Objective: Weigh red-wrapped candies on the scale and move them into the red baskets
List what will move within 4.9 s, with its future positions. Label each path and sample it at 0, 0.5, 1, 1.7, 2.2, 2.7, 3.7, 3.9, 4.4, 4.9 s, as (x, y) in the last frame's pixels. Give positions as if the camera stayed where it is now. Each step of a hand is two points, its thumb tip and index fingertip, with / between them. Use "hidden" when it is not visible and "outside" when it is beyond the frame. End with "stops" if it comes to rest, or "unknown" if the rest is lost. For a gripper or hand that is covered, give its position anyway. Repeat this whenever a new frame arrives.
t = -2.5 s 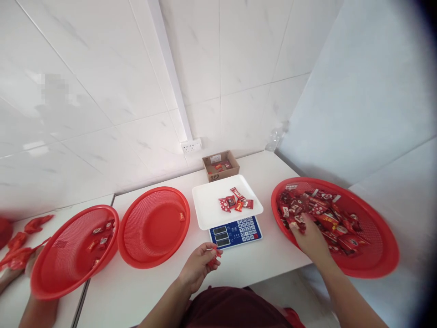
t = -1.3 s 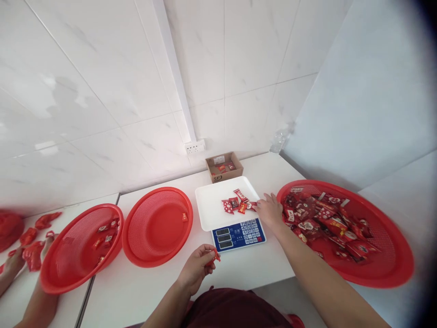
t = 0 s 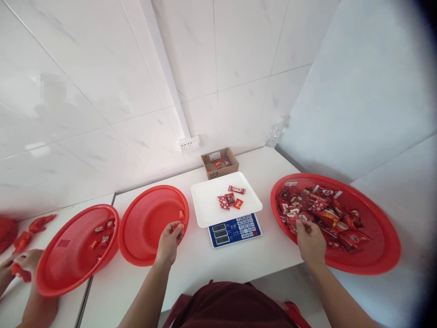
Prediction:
small orange-red candy: (194, 245) (177, 244) (161, 244) stops
small dark red candy: (230, 198) (230, 198) (230, 198) (224, 200) (176, 212) (159, 210) stops
long red-and-white candy bar: (237, 190) (237, 190) (237, 190) (237, 190) (237, 190) (237, 190) (220, 215) (211, 208) (154, 217) (154, 217)
small orange-red candy: (238, 203) (238, 203) (235, 204) (235, 205) (235, 206) (223, 211) (210, 211) hidden hidden hidden
left hand: (183, 224)/(180, 224) (188, 220)/(187, 214) unknown
right hand: (297, 220)/(300, 222) (282, 220)/(282, 217) (236, 209)/(233, 204) (226, 208)/(223, 201) (235, 208)/(230, 201) (223, 213)/(218, 204) (225, 215)/(218, 213) (233, 214)/(227, 206) (288, 222)/(301, 211) unknown

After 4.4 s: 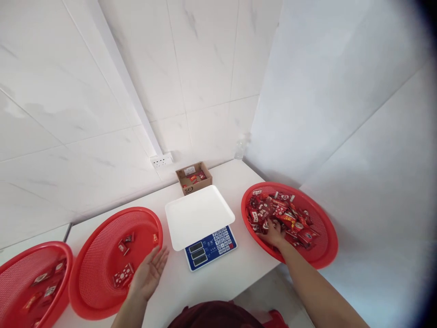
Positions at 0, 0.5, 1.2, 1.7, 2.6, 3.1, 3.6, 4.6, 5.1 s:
dark red pinched candy packet: hidden hidden (215, 236) (200, 214) stops
red candy with gold label: hidden hidden hidden (193, 274) (186, 272) (188, 271) (184, 277) (195, 274) (183, 281)
red candy with white emblem: hidden hidden hidden hidden hidden hidden hidden (202, 252) (192, 256)
dark red candy packet: hidden hidden hidden hidden hidden hidden hidden (216, 267) (218, 245)
red candy with white emblem: hidden hidden hidden hidden (177, 259) (180, 257) (175, 262) (187, 258) (174, 265)
left hand: (157, 251)/(159, 244) (185, 250)/(186, 246) (201, 250)/(198, 242) (197, 256)/(197, 249) (186, 255)/(189, 256) (189, 255)/(192, 256) (185, 258)/(188, 260) (198, 254)/(199, 256) (185, 261)/(187, 263)

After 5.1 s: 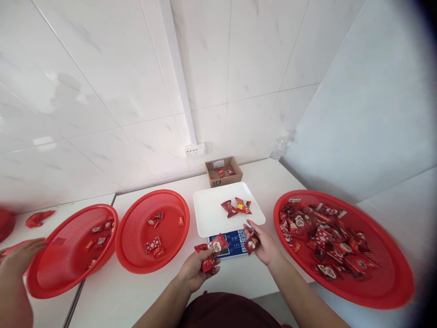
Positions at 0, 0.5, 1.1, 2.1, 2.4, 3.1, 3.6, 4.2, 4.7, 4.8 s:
red candy with gold label: (208, 264) (207, 266) (212, 275) (210, 274) (211, 275) (205, 262) (205, 253) stops
red candy with white emblem: (218, 244) (218, 245) (226, 257) (239, 208) (231, 202) stops
dark red candy packet: (251, 241) (240, 219) stops
red candy with white emblem: (201, 248) (199, 249) (206, 255) (205, 253) (206, 254) (235, 274) (242, 274) (250, 268) (236, 262) (235, 256)
left hand: (211, 247)/(213, 249) (210, 249)/(211, 250) (222, 257)/(219, 258) (213, 253)/(214, 249) (217, 261)/(216, 256) (214, 256)/(212, 250) (210, 255)/(212, 253) (213, 254)/(214, 256) stops

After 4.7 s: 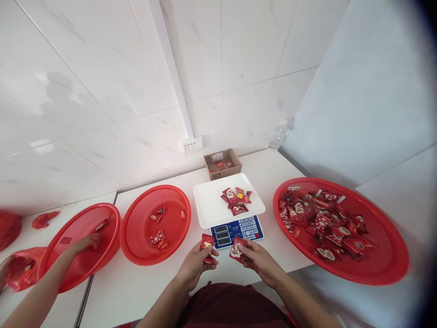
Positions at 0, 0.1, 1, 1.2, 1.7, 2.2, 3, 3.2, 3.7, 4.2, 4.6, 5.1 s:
red candy with gold label: (208, 244) (208, 244) (228, 258) (231, 262) (235, 268) (298, 222) (306, 232) (306, 232) hidden hidden hidden hidden
dark red candy packet: (238, 209) (238, 209) (238, 209) (238, 209) (238, 209) (238, 209) (236, 211) (237, 213) (288, 205) hidden hidden hidden
red candy with white emblem: (238, 250) (236, 245) (220, 209) stops
small orange-red candy: hidden hidden hidden hidden hidden hidden hidden hidden hidden hidden (259, 209) (233, 209)
left hand: (212, 242)/(214, 245) (213, 243)/(214, 246) (234, 268)/(228, 262) (237, 271)/(227, 264) (231, 254)/(228, 267) (225, 253)/(224, 262) (217, 252)/(215, 259) (219, 250)/(217, 257) (224, 249)/(222, 256) (225, 251)/(223, 257) (224, 253)/(221, 259) (217, 254)/(214, 260)
right hand: (238, 243)/(236, 244) (235, 239)/(234, 240) (228, 260)/(230, 262) (230, 260)/(237, 266) (235, 256)/(241, 271) (298, 223)/(297, 230) (234, 218)/(232, 212) (236, 219)/(234, 215) (295, 206)/(288, 200) (290, 232)/(293, 233) (253, 210)/(252, 208) (235, 205)/(234, 196)

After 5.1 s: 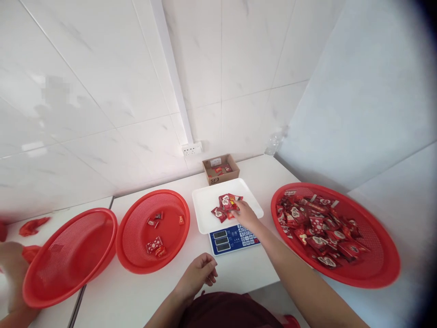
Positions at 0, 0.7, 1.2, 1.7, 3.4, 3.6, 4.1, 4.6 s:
left hand: (218, 260)/(215, 266) (225, 263)/(222, 270) (225, 267)/(223, 273) (219, 264)/(217, 269) (230, 259)/(227, 265) (226, 258)/(223, 264) (220, 256)/(217, 263) (219, 257)/(217, 264)
right hand: (234, 210)/(233, 200) (288, 243)/(285, 234) (287, 242)/(284, 232) (240, 213)/(237, 204) unknown

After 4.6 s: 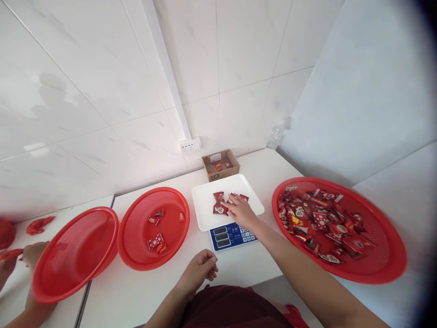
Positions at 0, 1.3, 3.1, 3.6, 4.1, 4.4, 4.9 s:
round red plastic basket: (154, 229) (154, 229) (135, 275) (85, 259) stops
round red plastic basket: (76, 254) (76, 254) (106, 219) (160, 209) (163, 222) (163, 225) (163, 225)
red polka-dot candy packet: (156, 241) (156, 241) (131, 263) hidden hidden hidden hidden
long red-and-white candy bar: (154, 220) (154, 220) (158, 252) hidden hidden hidden hidden
red candy with white emblem: (220, 210) (220, 210) (220, 210) (220, 210) (220, 210) (220, 210) (207, 205)
left hand: (218, 256)/(216, 262) (210, 249)/(209, 253) (121, 225)/(123, 233) (144, 223)/(137, 219) (190, 226)/(190, 225) (218, 220)/(226, 213) (206, 212)/(211, 205)
right hand: (230, 211)/(223, 205) (282, 232)/(281, 223) (282, 231)/(282, 223) (282, 231)/(282, 223) (282, 231)/(282, 223) (282, 231)/(282, 223) (281, 228)/(280, 218)

